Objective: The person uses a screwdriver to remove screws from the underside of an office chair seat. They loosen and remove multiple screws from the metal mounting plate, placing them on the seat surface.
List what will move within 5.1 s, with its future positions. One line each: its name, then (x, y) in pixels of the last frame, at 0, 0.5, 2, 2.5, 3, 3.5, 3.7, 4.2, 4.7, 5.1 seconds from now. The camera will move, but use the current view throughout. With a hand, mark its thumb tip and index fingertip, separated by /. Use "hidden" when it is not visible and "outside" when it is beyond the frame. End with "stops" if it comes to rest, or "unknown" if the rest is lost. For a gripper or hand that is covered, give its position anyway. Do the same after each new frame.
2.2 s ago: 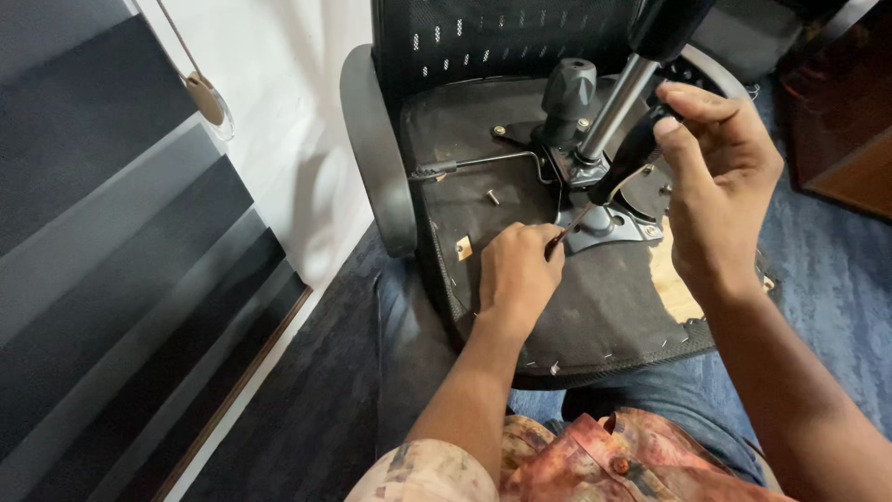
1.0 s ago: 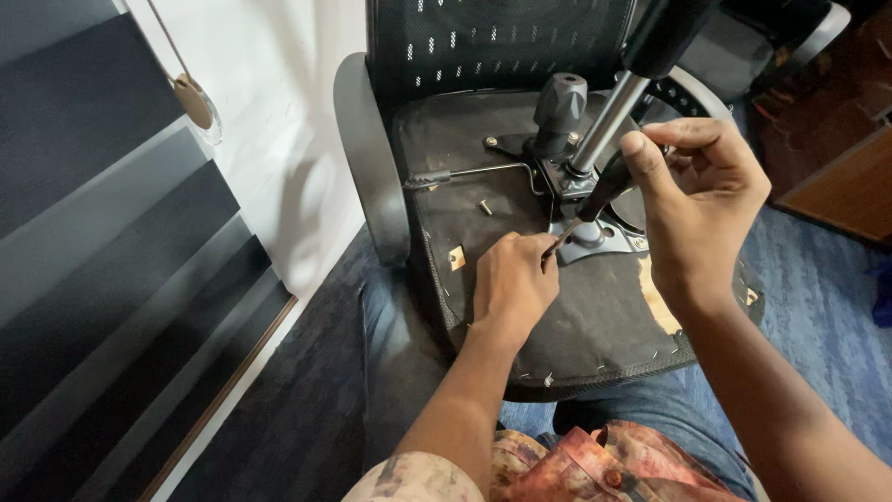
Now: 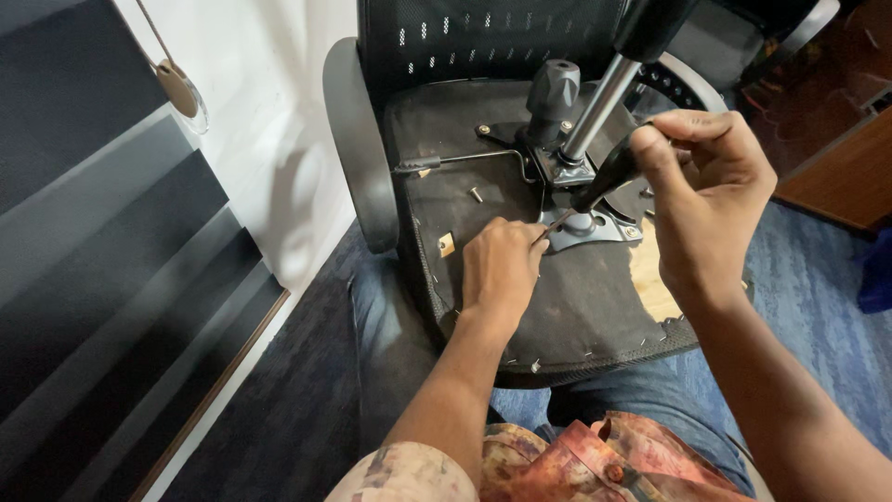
right hand: (642, 124)/(658, 129) (651, 142)/(655, 131) (636, 133)/(662, 125) (624, 132)/(648, 133) (604, 134)/(636, 128) (634, 125)/(642, 117) (622, 135)/(640, 126) (616, 129)/(643, 121) (619, 131)/(630, 120) (611, 145)/(633, 132)

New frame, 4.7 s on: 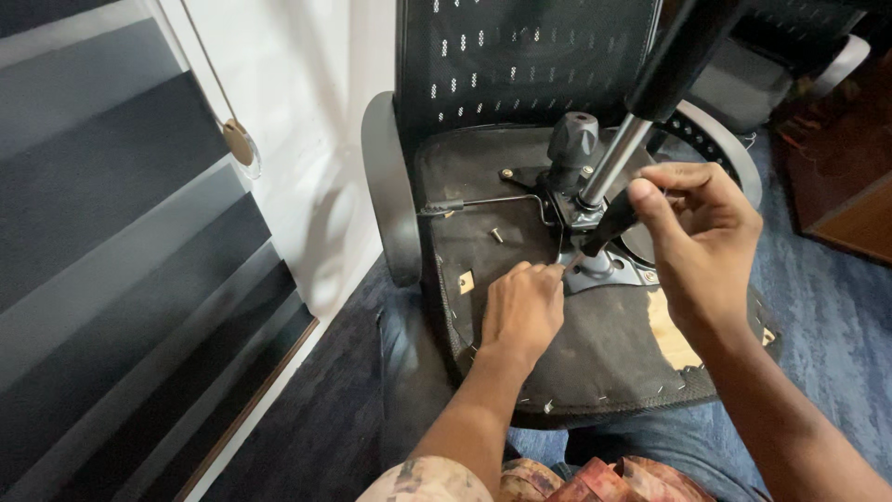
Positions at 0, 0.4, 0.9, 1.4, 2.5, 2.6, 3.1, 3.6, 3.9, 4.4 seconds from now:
right hand: (635, 185)/(645, 176) (628, 198)/(648, 187) (638, 191)/(651, 179) (650, 195)/(646, 185) (632, 199)/(650, 182) (636, 201)/(658, 190) (632, 206)/(645, 197) (635, 210)/(654, 204) (620, 207)/(638, 203) (645, 193)/(651, 189)

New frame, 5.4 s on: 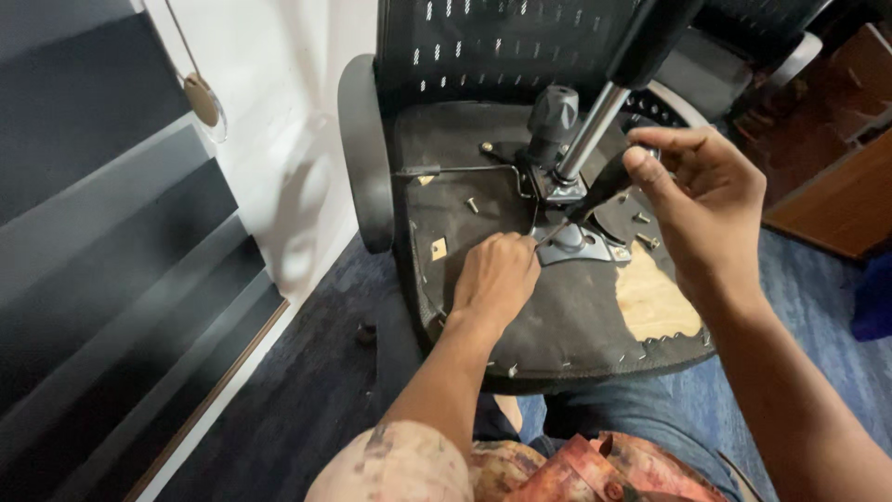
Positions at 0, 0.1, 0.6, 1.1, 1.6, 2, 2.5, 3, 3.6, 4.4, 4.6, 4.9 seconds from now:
left hand: (533, 254)/(526, 256) (533, 253)/(528, 256) (535, 254)/(532, 239) (534, 250)/(533, 246) (535, 252)/(535, 244) (534, 254)/(534, 248) (535, 252)/(534, 250) (537, 249)/(539, 240) (535, 256)/(542, 244) (537, 255)/(539, 247) (539, 256)/(538, 250) (537, 253)/(541, 243)
right hand: (632, 156)/(637, 139) (638, 154)/(649, 137) (646, 154)/(635, 129) (636, 153)/(653, 122) (627, 156)/(640, 133) (630, 147)/(629, 129) (631, 139)/(637, 124) (632, 151)/(636, 148) (613, 159)/(627, 146) (623, 156)/(638, 146) (623, 148)/(638, 148) (612, 168)/(639, 157)

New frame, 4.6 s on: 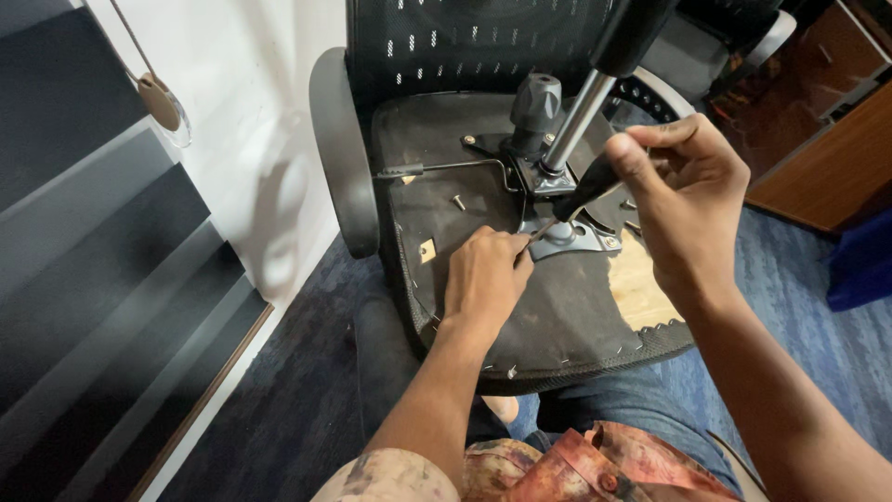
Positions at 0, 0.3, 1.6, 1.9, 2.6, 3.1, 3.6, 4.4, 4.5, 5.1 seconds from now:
black-handled screwdriver: (580, 195) (577, 197) (576, 196) (567, 195) (591, 220) (568, 186) stops
right hand: (612, 137)/(628, 137) (601, 158)/(629, 146) (611, 144)/(635, 143) (616, 146)/(615, 142) (608, 157)/(607, 127) (612, 161)/(615, 137) (602, 158)/(612, 137) (619, 145)/(628, 141) (622, 141)/(625, 134) (601, 147)/(621, 134)

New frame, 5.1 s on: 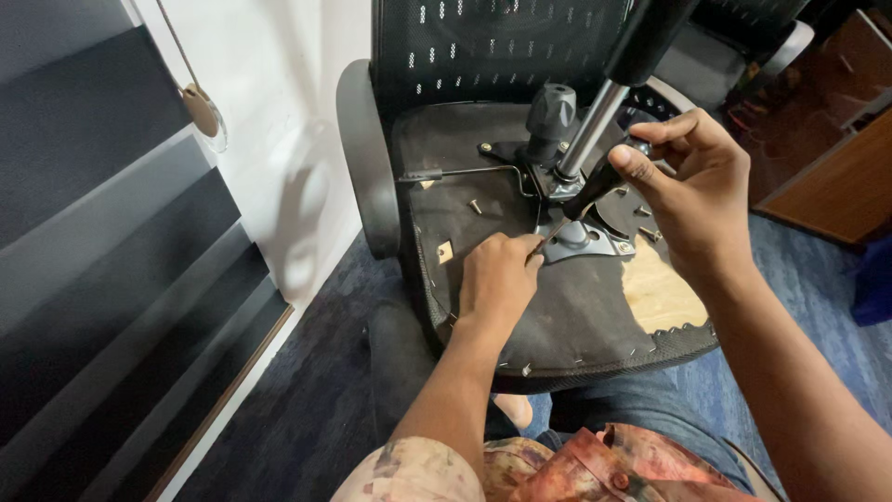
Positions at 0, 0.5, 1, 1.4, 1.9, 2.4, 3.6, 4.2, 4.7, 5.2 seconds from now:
right hand: (617, 153)/(637, 140) (626, 149)/(625, 143) (613, 158)/(620, 143) (614, 161)/(622, 151) (599, 147)/(620, 134) (606, 148)/(629, 140) (618, 133)/(634, 137) (609, 144)/(621, 138) (610, 143)/(624, 141) (611, 146)/(631, 147)

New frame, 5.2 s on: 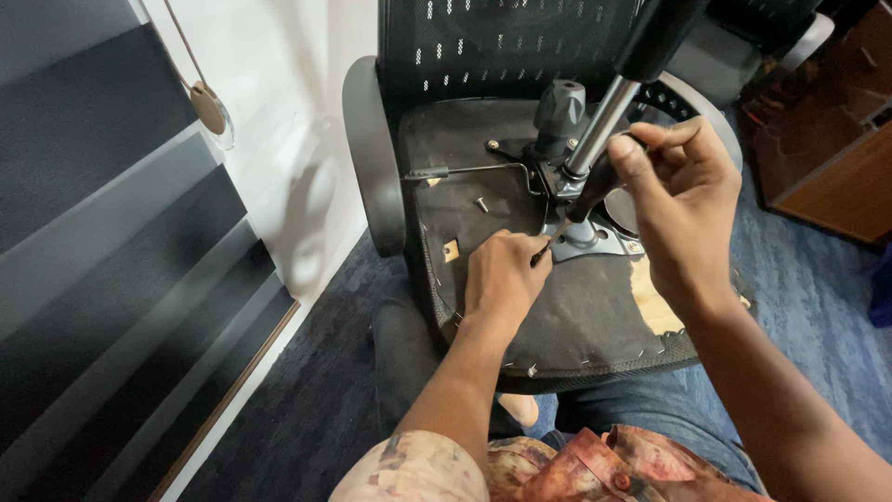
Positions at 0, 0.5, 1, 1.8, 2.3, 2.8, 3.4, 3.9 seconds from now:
right hand: (619, 140)/(641, 141) (620, 153)/(647, 146) (615, 154)/(636, 146) (626, 162)/(642, 148) (628, 158)/(642, 149) (612, 157)/(642, 151) (621, 166)/(634, 148) (620, 157)/(623, 142)

